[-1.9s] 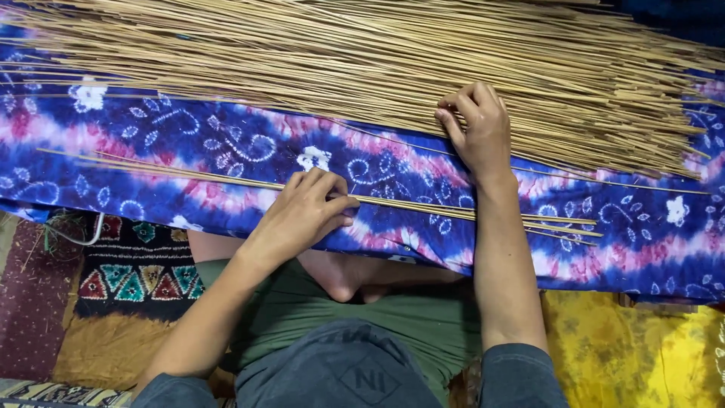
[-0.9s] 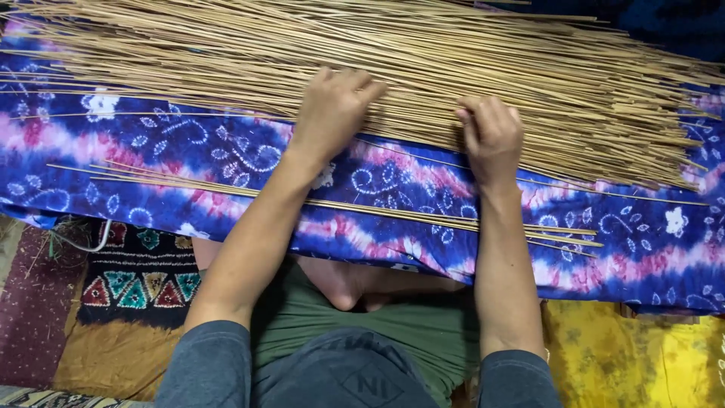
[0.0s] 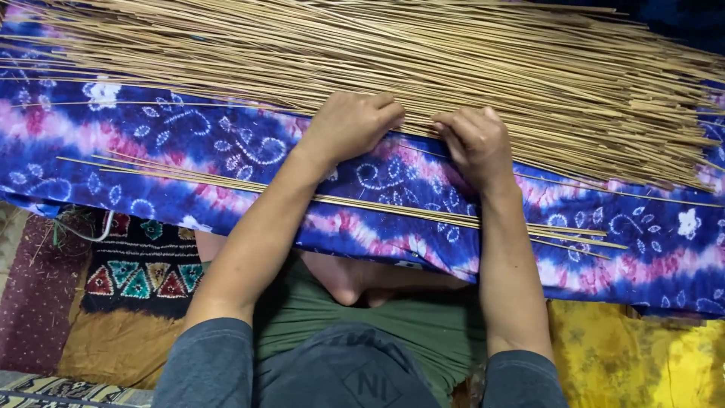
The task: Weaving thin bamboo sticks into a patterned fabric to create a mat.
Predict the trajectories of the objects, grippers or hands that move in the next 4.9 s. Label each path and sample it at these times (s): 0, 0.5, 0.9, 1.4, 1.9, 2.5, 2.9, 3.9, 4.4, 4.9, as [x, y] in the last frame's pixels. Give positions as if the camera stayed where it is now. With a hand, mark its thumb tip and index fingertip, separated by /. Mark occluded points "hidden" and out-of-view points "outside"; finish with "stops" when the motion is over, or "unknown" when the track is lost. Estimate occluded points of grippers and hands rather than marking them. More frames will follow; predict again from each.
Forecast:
left hand: [397, 119]/[394, 116] [399, 116]/[395, 112] [402, 122]/[395, 120] [395, 115]/[389, 113] [385, 104]/[381, 104] [397, 110]/[392, 111] [390, 106]/[385, 107] [395, 116]/[392, 113] [395, 114]/[392, 114] [389, 109]/[386, 107]
right hand: [438, 123]/[435, 122] [444, 123]/[442, 124] [429, 126]/[429, 125] [436, 121]/[436, 121] [465, 114]/[462, 114] [448, 117]/[447, 117] [462, 112]/[464, 112] [440, 120]/[439, 120] [444, 117]/[442, 120] [456, 114]/[457, 118]

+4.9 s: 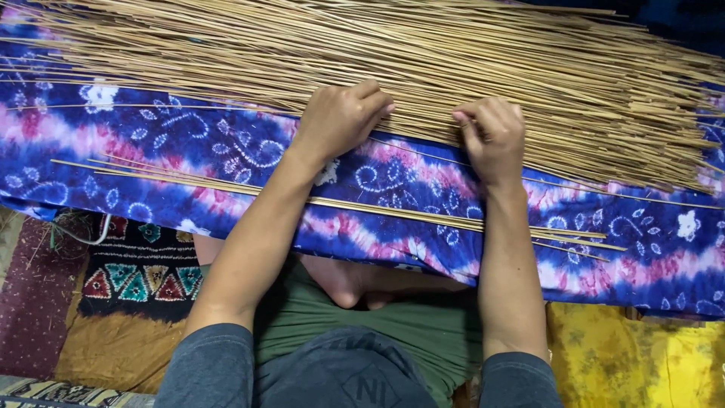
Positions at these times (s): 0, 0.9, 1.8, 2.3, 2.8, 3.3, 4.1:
left hand: [387, 107]/[385, 105] [383, 101]/[381, 102] [385, 92]/[384, 95] [395, 111]/[396, 113] [396, 116]/[397, 119] [392, 123]/[394, 124] [371, 97]/[374, 96]
right hand: [455, 112]/[456, 116] [469, 109]/[470, 110] [475, 107]/[477, 107] [445, 116]/[447, 115] [432, 122]/[433, 121] [433, 127]/[433, 125] [465, 119]/[463, 117]

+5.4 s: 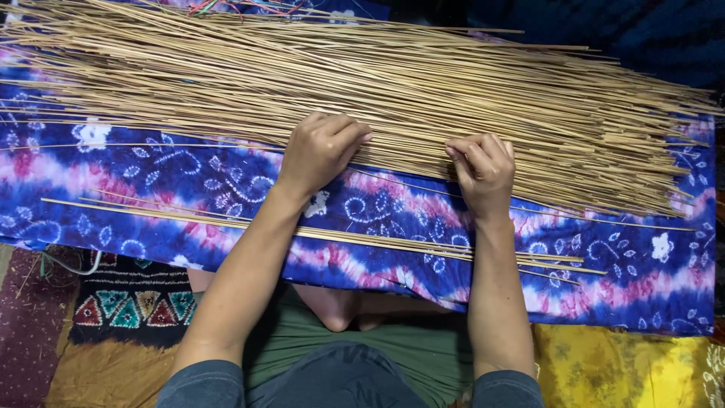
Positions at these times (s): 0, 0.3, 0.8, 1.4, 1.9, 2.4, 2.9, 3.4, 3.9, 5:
left hand: [365, 135]/[365, 134] [379, 145]/[379, 145] [381, 148]/[379, 149] [377, 143]/[377, 144] [380, 147]/[377, 149] [377, 147]/[376, 148] [379, 147]/[377, 148] [384, 150]/[382, 151] [381, 151]/[380, 151] [378, 147]/[376, 147]
right hand: [448, 148]/[447, 146] [425, 154]/[424, 152] [419, 157]/[418, 154] [426, 152]/[425, 149] [418, 154]/[416, 153] [418, 155]/[416, 154] [417, 153]/[416, 152] [414, 156]/[412, 155] [415, 155]/[413, 155] [418, 151]/[418, 153]

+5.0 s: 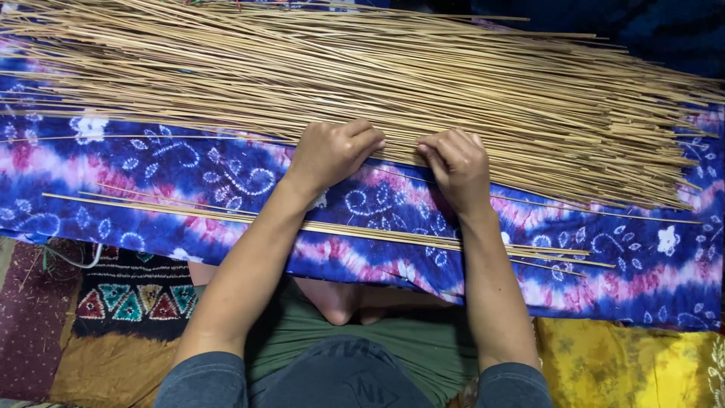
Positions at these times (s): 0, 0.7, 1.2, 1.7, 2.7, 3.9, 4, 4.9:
thin bamboo stick: hidden [367, 138] [336, 172] [338, 199] [345, 222] hidden hidden hidden
left hand: [379, 140]/[377, 140] [367, 133]/[367, 132] [316, 174]/[317, 170] [309, 210]/[306, 191] [290, 231]/[291, 214] [388, 112]/[386, 101] [382, 110]/[390, 102] [384, 131]/[385, 125]
right hand: [420, 144]/[420, 146] [447, 141]/[446, 141] [469, 192]/[465, 190] [529, 224]/[529, 219] [478, 242]/[480, 236] [467, 116]/[473, 117] [467, 116]/[472, 118] [432, 135]/[432, 137]

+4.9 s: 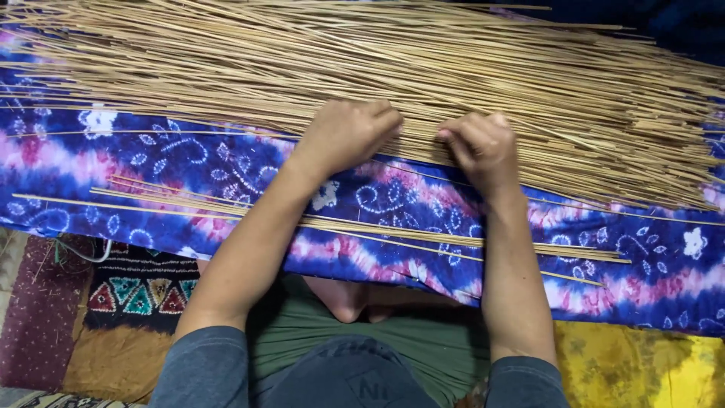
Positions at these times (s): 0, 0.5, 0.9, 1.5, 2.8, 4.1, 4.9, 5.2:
right hand: [442, 131]/[442, 132] [425, 137]/[424, 137] [439, 133]/[438, 133] [425, 135]/[425, 135] [440, 129]/[438, 130] [443, 128]/[440, 129] [426, 134]/[423, 134] [441, 129]/[440, 129]

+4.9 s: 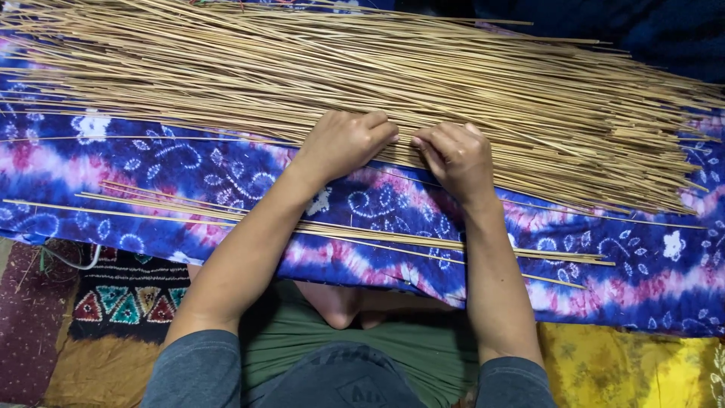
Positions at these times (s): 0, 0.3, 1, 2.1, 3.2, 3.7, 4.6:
left hand: [390, 136]/[386, 136] [381, 127]/[377, 125] [390, 136]/[384, 136] [380, 126]/[375, 124] [386, 130]/[378, 132] [391, 135]/[387, 135] [385, 127]/[377, 129]
right hand: [420, 139]/[417, 139] [434, 135]/[433, 134] [423, 138]/[423, 138] [442, 134]/[441, 136] [428, 138]/[426, 138] [417, 138]/[416, 140] [434, 137]/[432, 138]

